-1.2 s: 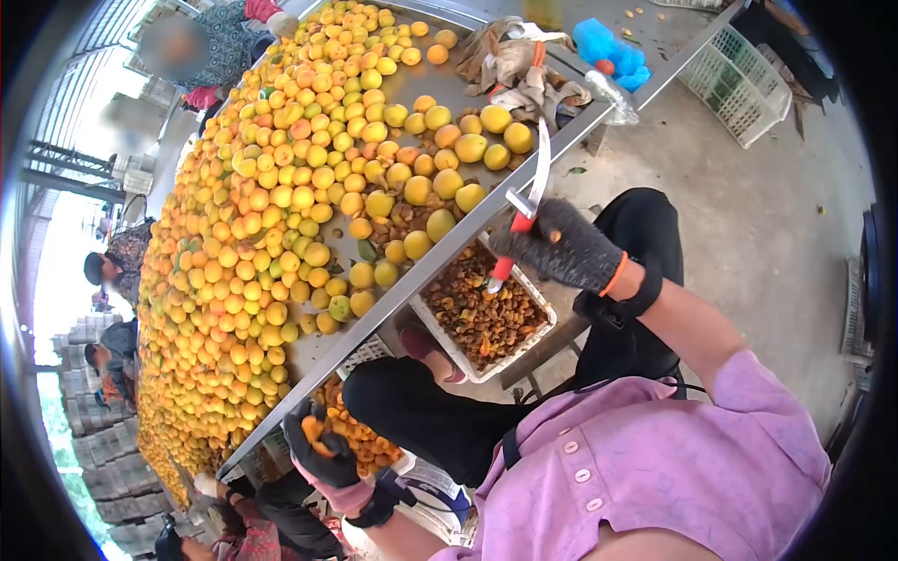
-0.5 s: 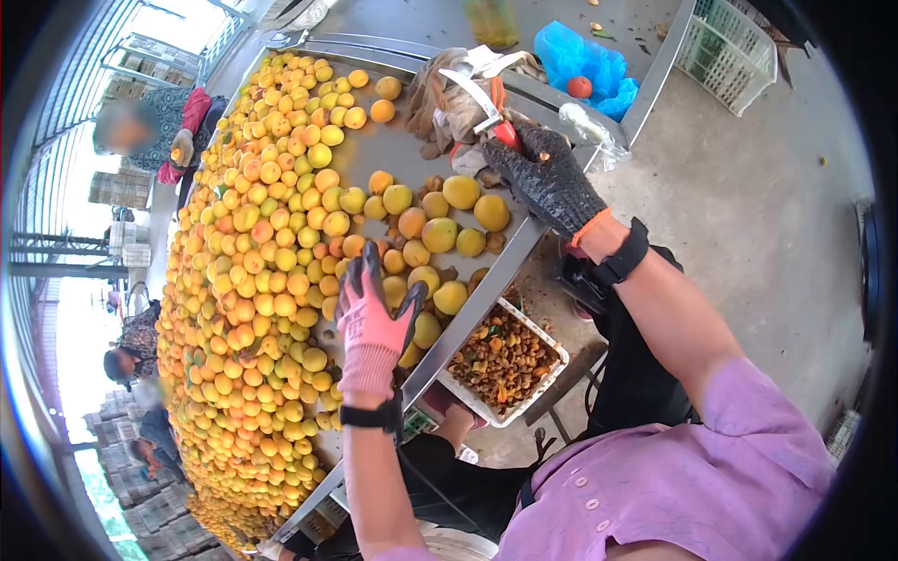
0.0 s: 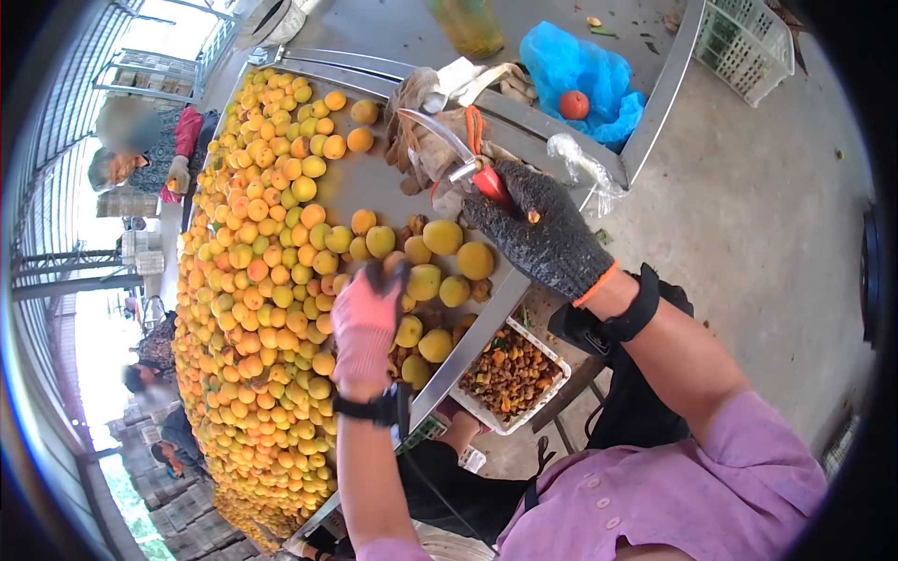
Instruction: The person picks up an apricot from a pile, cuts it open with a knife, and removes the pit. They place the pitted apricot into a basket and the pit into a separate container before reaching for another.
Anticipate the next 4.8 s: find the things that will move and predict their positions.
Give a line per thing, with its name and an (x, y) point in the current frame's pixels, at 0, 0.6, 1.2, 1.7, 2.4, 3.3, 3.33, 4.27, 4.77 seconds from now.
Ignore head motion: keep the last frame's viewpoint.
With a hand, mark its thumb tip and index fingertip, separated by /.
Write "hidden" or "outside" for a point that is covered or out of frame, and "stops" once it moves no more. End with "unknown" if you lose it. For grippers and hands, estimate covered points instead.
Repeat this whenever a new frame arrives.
curved knife with red handle: (473, 167) (449, 203) (397, 555) (408, 549) outside (433, 549) (435, 551) (450, 553) (452, 525)
round orange apricot: (396, 264) (331, 406) (373, 546) (402, 544) (356, 558) outside outside (426, 537) (417, 537)
left hand: (395, 281)/(365, 272) (346, 394)/(301, 360) (379, 546)/(364, 525) (368, 548)/(393, 530) outside/(334, 540) outside outside (443, 551)/(422, 548) (427, 559)/(418, 532)
right hand: (476, 201)/(485, 188) (461, 248)/(463, 227) outside/(405, 549) outside/(430, 549) outside outside/(441, 554) outside/(439, 557) outside/(448, 553) (488, 538)/(488, 521)

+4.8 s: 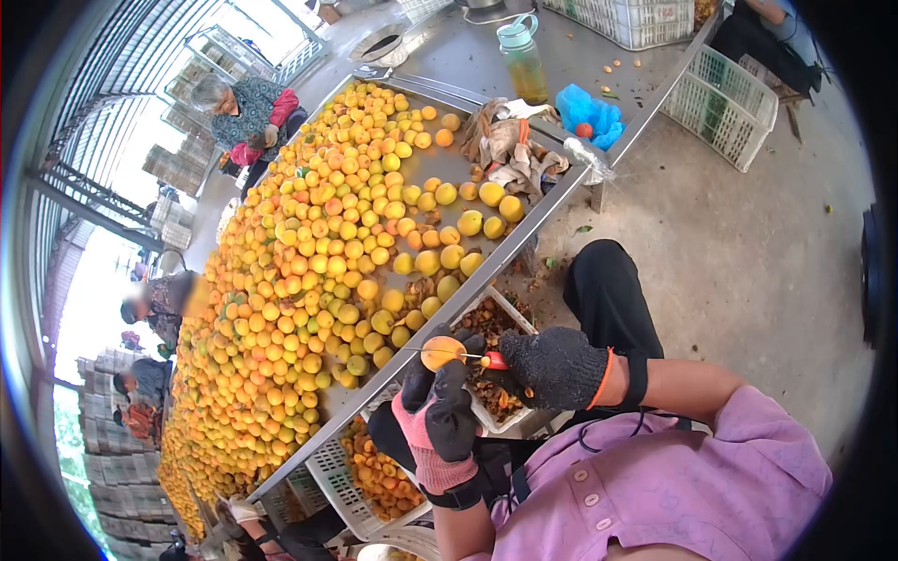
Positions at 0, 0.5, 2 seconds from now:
curved knife with red handle: (474, 358) (426, 356) hidden
round orange apricot: (442, 353) (398, 353) hidden
left hand: (450, 367)/(447, 339) (376, 354)/(419, 346) (361, 298)/(359, 292)
right hand: (506, 382)/(509, 356) (472, 369)/(460, 343) (393, 315)/(388, 307)

